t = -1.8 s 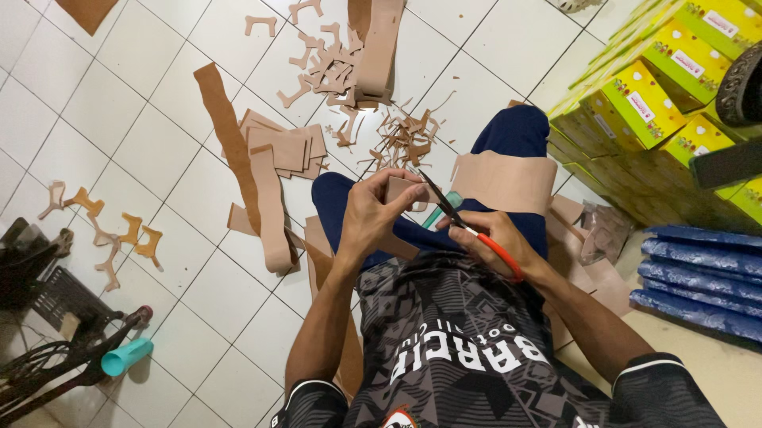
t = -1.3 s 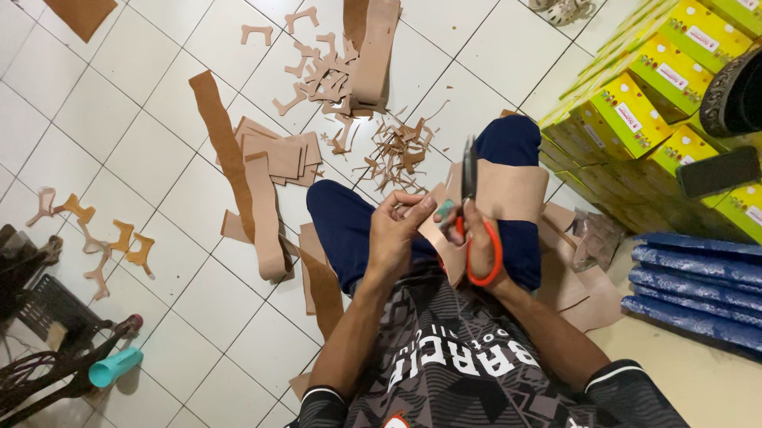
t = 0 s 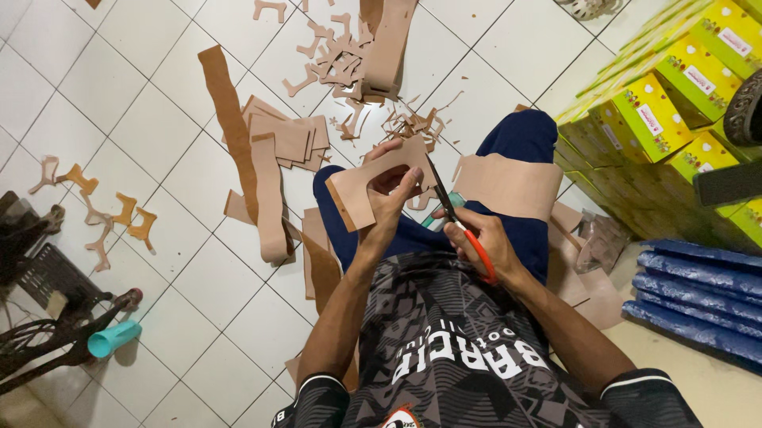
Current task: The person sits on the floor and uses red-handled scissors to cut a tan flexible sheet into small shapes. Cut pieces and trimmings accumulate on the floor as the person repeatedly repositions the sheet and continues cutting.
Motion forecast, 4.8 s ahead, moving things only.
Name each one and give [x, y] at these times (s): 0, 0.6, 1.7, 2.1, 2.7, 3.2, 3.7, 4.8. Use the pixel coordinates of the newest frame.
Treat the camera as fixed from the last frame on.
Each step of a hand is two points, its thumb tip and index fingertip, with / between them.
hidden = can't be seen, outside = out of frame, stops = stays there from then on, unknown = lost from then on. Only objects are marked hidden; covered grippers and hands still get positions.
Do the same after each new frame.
tan U-shaped piece with brown edge: [374, 176] [379, 178] [415, 206] [404, 201] [392, 185] [400, 145] [414, 139] [437, 175]
left hand: [417, 172]/[400, 140] [421, 174]/[406, 148] [440, 196]/[432, 187] [434, 197]/[426, 180] [438, 197]/[433, 183] [429, 195]/[413, 156] [421, 182]/[414, 154] [444, 195]/[434, 167]
right hand: [446, 224]/[435, 217] [447, 230]/[448, 238] [449, 220]/[444, 222] [455, 224]/[448, 230] [448, 223]/[440, 215] [449, 230]/[442, 232] [451, 235]/[451, 242] [451, 228]/[452, 234]

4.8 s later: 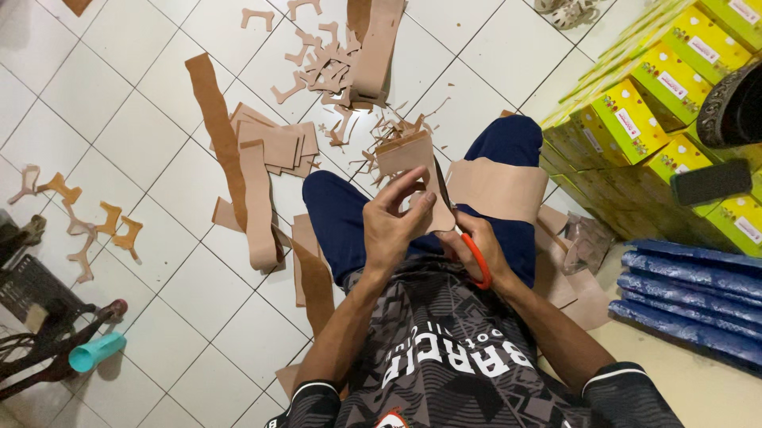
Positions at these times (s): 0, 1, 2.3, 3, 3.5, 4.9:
red-handled scissors: [460, 231] [462, 227] [455, 229] [442, 219] [444, 225] [455, 226]
tan U-shaped piece with brown edge: [424, 178] [444, 214] [407, 209] [391, 208] [386, 201] [397, 212]
left hand: [431, 197]/[422, 170] [431, 196]/[420, 168] [407, 202]/[393, 159] [412, 193]/[394, 163] [402, 192]/[395, 171] [421, 194]/[419, 179]
right hand: [439, 230]/[440, 237] [440, 232]/[431, 232] [440, 234]/[437, 238] [424, 215]/[415, 211] [426, 224]/[423, 235] [441, 225]/[441, 244]

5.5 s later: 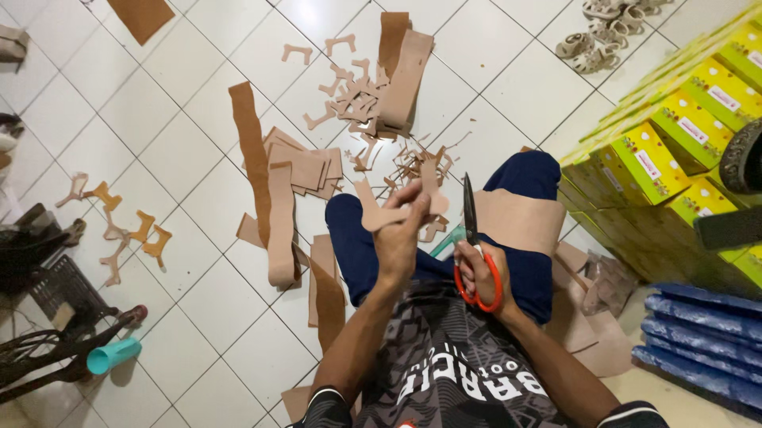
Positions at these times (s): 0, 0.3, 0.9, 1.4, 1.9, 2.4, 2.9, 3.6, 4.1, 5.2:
red-handled scissors: [474, 247] [478, 252] [513, 277] [472, 270] [474, 287] [453, 296] [442, 268] [439, 267] [451, 248] [467, 251]
tan U-shaped piece with brown edge: [399, 212] [336, 116] stops
long wide tan strip: [518, 220] [518, 220] [507, 216] [471, 197] [415, 173] [427, 188] [449, 197] [527, 205] stops
tan notched sheet piece: hidden hidden hidden hidden hidden hidden hidden [380, 179] [389, 168] [471, 174]
left hand: [421, 199]/[419, 184] [381, 145]/[382, 142] [456, 191]/[457, 191] [425, 196]/[424, 187] [371, 181]/[370, 175] [385, 205]/[385, 194] [416, 220]/[411, 209] [388, 209]/[390, 204] [403, 213]/[401, 208] [434, 203]/[429, 163]
right hand: [463, 242]/[457, 260] [469, 250]/[462, 263] [500, 271]/[491, 281] [459, 265]/[457, 280] [460, 284]/[461, 285] [437, 300]/[443, 287] [433, 263]/[432, 283] [438, 264]/[417, 274] [448, 243]/[433, 261] [457, 250]/[445, 250]

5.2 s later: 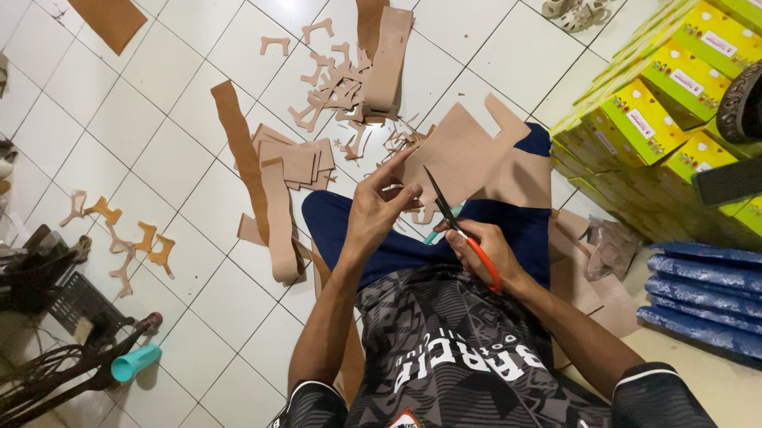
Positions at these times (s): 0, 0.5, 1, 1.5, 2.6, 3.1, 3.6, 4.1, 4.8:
tan notched sheet piece: [455, 155] [449, 161] [466, 175] [457, 172] [450, 171] [443, 175] [445, 177] [434, 190] [421, 192]
left hand: [421, 188]/[412, 148] [417, 184]/[413, 155] [421, 194]/[423, 180] [423, 201]/[425, 192] [430, 201]/[425, 177] [427, 192]/[418, 165] [435, 202]/[424, 176] [417, 197]/[416, 176] [412, 208]/[409, 194]
right hand: [449, 232]/[439, 233] [447, 237]/[453, 248] [451, 236]/[455, 257] [453, 237]/[445, 250] [449, 238]/[444, 248] [446, 246]/[445, 256] [450, 236]/[448, 251] [440, 242]/[431, 242] [440, 242]/[429, 254]

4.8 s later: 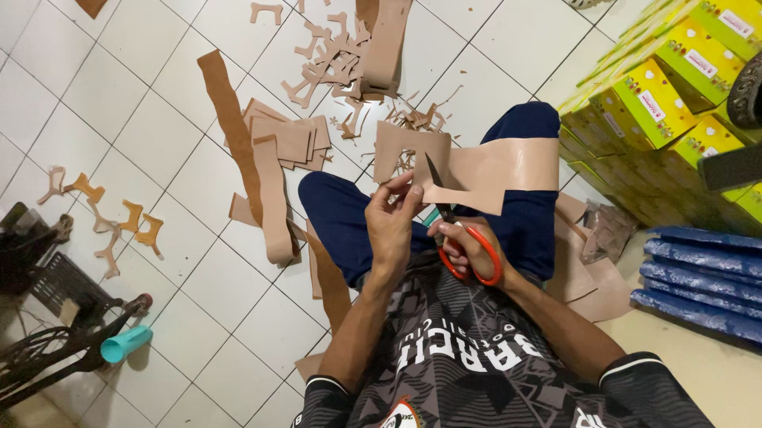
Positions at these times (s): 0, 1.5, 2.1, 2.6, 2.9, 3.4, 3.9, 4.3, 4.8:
red-handled scissors: [454, 224] [444, 224] [458, 221] [465, 223] [462, 207] [492, 169] [459, 187] [458, 192] [460, 197]
tan notched sheet piece: [426, 172] [381, 221] [385, 204] [387, 221] [435, 210] [420, 191] [364, 126] [370, 142] [374, 154]
left hand: [418, 189]/[413, 175] [364, 199]/[381, 177] [400, 178]/[393, 171] [406, 184]/[402, 178] [427, 185]/[421, 186] [442, 189]/[434, 172] [407, 132]/[382, 92] [414, 145]/[390, 105] [410, 141]/[399, 119]
right hand: [445, 225]/[433, 237] [432, 229]/[445, 247] [444, 226]/[433, 219] [452, 225]/[443, 234] [462, 199]/[442, 214] [458, 178]/[465, 166] [447, 190]/[437, 183] [444, 192]/[433, 184] [444, 200]/[445, 210]

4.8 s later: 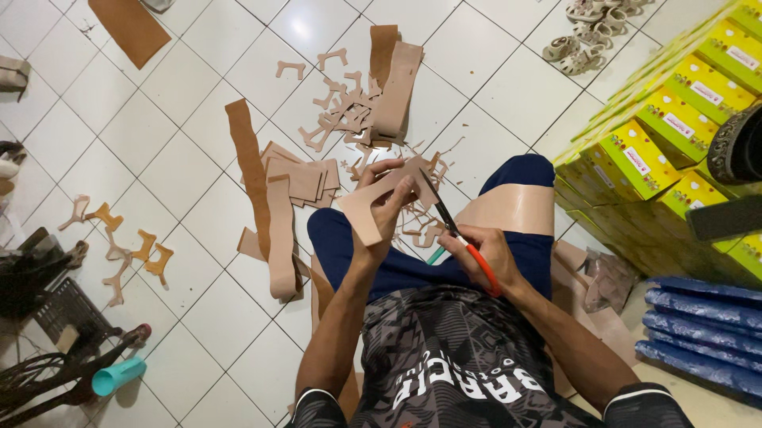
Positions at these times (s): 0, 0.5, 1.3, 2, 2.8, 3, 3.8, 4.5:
red-handled scissors: [458, 237] [469, 235] [467, 235] [466, 240] [470, 250] [466, 250] [466, 256] [470, 258]
tan notched sheet piece: [379, 193] [409, 214] [415, 218] [399, 196] [421, 162] [423, 169] [427, 189] [440, 215]
left hand: [412, 182]/[403, 163] [437, 204]/[429, 194] [438, 213]/[432, 196] [441, 210]/[435, 196] [425, 204]/[420, 175] [429, 202]/[426, 185] [431, 201]/[424, 179] [438, 207]/[420, 173]
right hand: [443, 239]/[444, 249] [452, 235]/[457, 254] [455, 237]/[451, 249] [451, 239]/[443, 229] [453, 251]/[452, 256] [451, 249]/[443, 249] [451, 257]/[444, 265] [454, 259]/[456, 273]

